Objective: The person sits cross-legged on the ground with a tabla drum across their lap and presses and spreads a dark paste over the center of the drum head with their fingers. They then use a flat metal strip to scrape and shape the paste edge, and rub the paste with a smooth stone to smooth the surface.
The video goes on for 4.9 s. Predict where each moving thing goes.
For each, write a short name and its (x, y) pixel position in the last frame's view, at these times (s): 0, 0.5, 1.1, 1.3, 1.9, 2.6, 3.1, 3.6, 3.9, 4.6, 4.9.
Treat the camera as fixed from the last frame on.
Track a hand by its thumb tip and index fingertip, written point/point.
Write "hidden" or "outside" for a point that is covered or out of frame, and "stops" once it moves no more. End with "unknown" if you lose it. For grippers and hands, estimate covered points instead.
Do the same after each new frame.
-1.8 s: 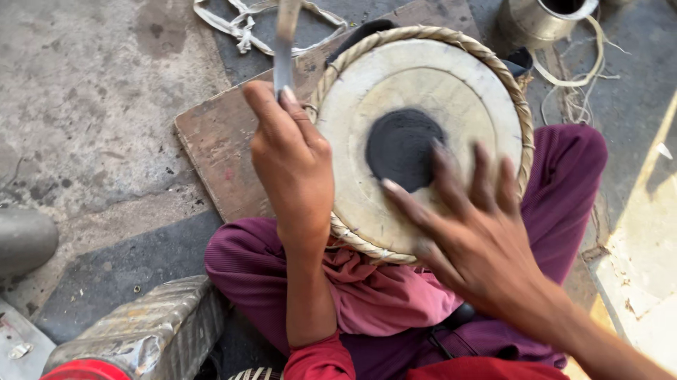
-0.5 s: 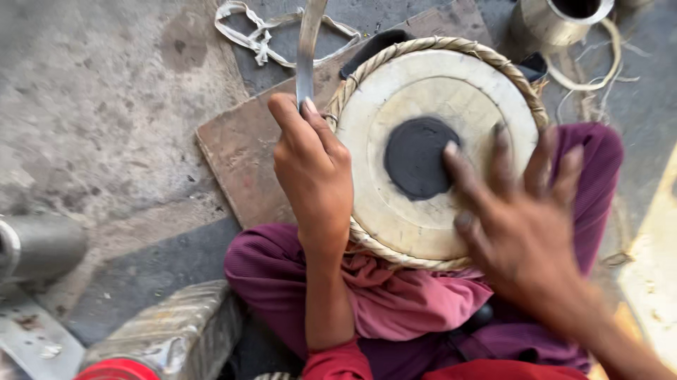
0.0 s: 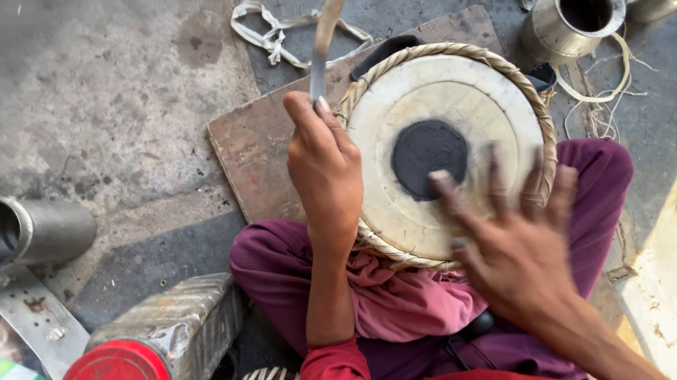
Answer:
tabla drum with cream head and braided rim: (446, 155) (443, 153) (452, 159) (484, 171) (476, 170) (461, 171) (462, 169) (447, 167) (434, 166) (428, 171) (428, 171)
flat metal strip: (324, 47) (319, 56) (343, 53) (397, 70) (351, 87) (351, 100) (364, 88) (349, 96) (308, 104) (675, 197) (655, 177)
left hand: (321, 108)/(317, 109) (320, 103)/(314, 105) (339, 109)/(334, 105) (386, 124)/(372, 122) (363, 136)/(354, 132) (353, 145)/(342, 142) (362, 153)/(352, 141) (339, 157)/(333, 148) (318, 162)/(311, 159) (571, 239)/(590, 237) (606, 251)/(563, 222)
right hand: (449, 213)/(437, 162) (440, 208)/(422, 164) (508, 240)/(508, 179) (556, 307)/(557, 222) (591, 336)/(542, 222) (461, 221)/(435, 179) (465, 219)/(446, 167) (432, 240)/(405, 191) (477, 211)/(456, 160) outside (676, 237)/(637, 203)

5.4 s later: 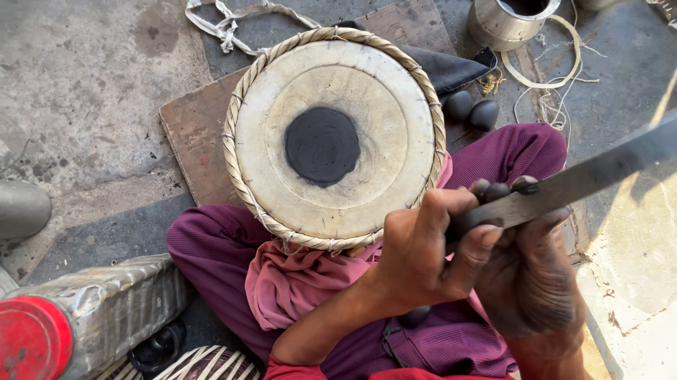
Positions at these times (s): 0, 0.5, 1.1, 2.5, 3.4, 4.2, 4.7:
tabla drum with cream head and braided rim: (334, 139) (334, 139) (334, 139) (334, 139) (342, 137) (358, 136) (357, 134)
flat metal strip: (571, 184) (585, 202) (584, 217) (513, 94) (419, 36) stops
left hand: (496, 234)/(464, 210) (495, 239)/(472, 210) (494, 244)/(474, 212) (479, 154)/(471, 153) (258, 120)/(208, 80) (281, 132)/(251, 86) (275, 124)/(238, 89)
right hand: (557, 208)/(528, 183) (554, 225)/(538, 189) (545, 238)/(523, 200) (565, 102)/(557, 90) (415, 178)/(394, 136) (370, 211)/(367, 146) (352, 187)/(330, 147)

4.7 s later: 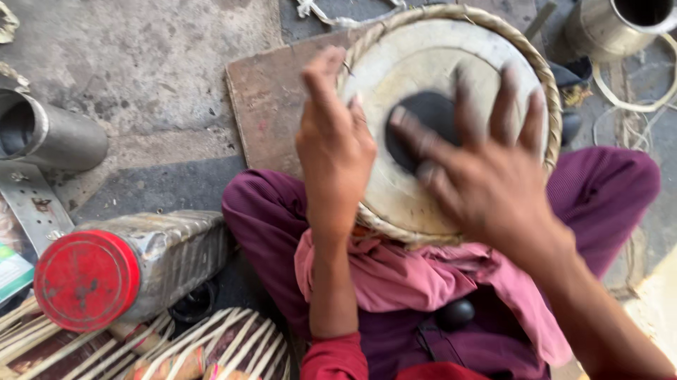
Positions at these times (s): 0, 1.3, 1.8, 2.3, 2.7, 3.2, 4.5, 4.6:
tabla drum with cream head and braided rim: (446, 125) (416, 110) (358, 96) (356, 101) (353, 108) (356, 106) (428, 132) (432, 132)
left hand: (356, 99)/(333, 55) (347, 48)/(309, 26) (335, 18)/outside (220, 51)/(188, 22) (384, 226)/(327, 146) (362, 97)/(305, 35) (515, 264)/(480, 157) (514, 257)/(503, 176)
right hand: (426, 179)/(408, 134) (547, 55)/outside (499, 30)/(457, 15) (479, 46)/(453, 29) (470, 57)/(451, 34) (476, 54)/(454, 42) (570, 165)/(553, 141) (565, 176)/(553, 153)

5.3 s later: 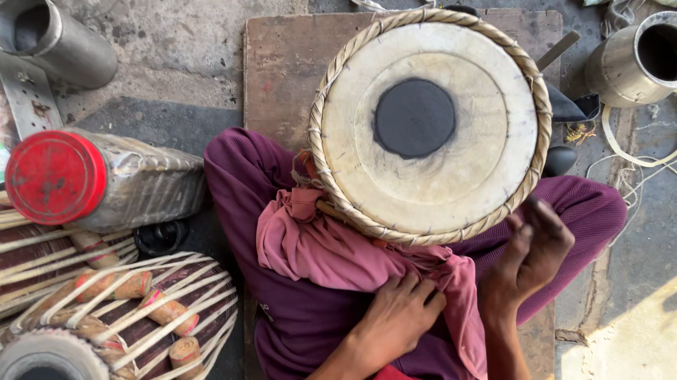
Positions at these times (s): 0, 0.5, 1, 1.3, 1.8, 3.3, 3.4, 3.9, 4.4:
small smooth black stone: hidden hidden (432, 276) (445, 308) (548, 200) hidden hidden hidden hidden
large smooth dark grey stone: hidden hidden hidden hidden (635, 127) (603, 153) (645, 158) (619, 190) (556, 225)
left hand: (430, 325)/(439, 299) (400, 318)/(409, 288) (446, 303)/(431, 250) (469, 331)/(466, 291) (569, 221)/(564, 189) (644, 153)/(602, 140) outside/(638, 145) (641, 225)/(595, 180) (569, 256)/(568, 241)
right hand: (531, 235)/(535, 219) (439, 296)/(450, 278) (459, 289)/(474, 263) (563, 123)/(572, 111) (661, 112)/(607, 101) (596, 129)/(582, 126) (598, 149)/(585, 143) (675, 168)/(661, 137) outside/(599, 127)

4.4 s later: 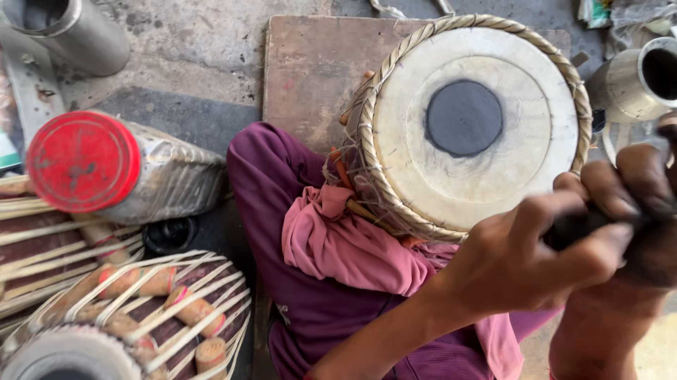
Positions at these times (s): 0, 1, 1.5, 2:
tabla drum with cream head and braided rim: (471, 129) (514, 114) (539, 112) (547, 110)
large smooth dark grey stone: (587, 227) (581, 70) (568, 77) (576, 83)
left hand: (596, 257)/(601, 242) (467, 142)/(474, 111) (500, 133)/(496, 105) (514, 139)/(510, 110)
right hand: outside/(630, 135) (599, 49)/(603, 18) (607, 59)/(607, 37) (611, 59)/(608, 43)

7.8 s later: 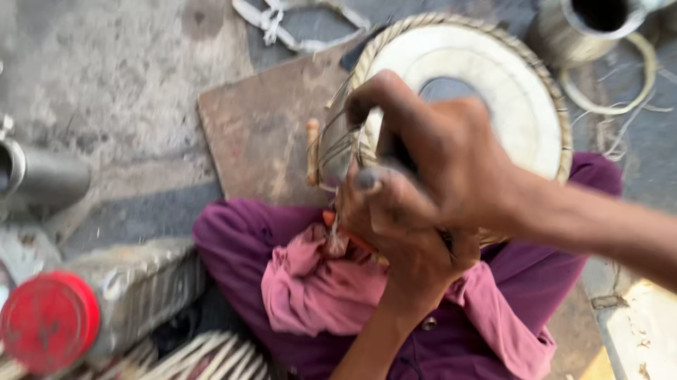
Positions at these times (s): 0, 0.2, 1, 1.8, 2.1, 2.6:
tabla drum with cream head and braided rim: (457, 127) (432, 155) (409, 162) (404, 158) (402, 160) (359, 156)
large smooth dark grey stone: (394, 142) (443, 155) (619, 200) (446, 202) hidden hidden
left hand: (446, 213)/(376, 181) (404, 239)/(335, 208) (373, 261)/(316, 218) (469, 242)/(414, 194) (423, 191)/(418, 181) (333, 108)/(322, 109)

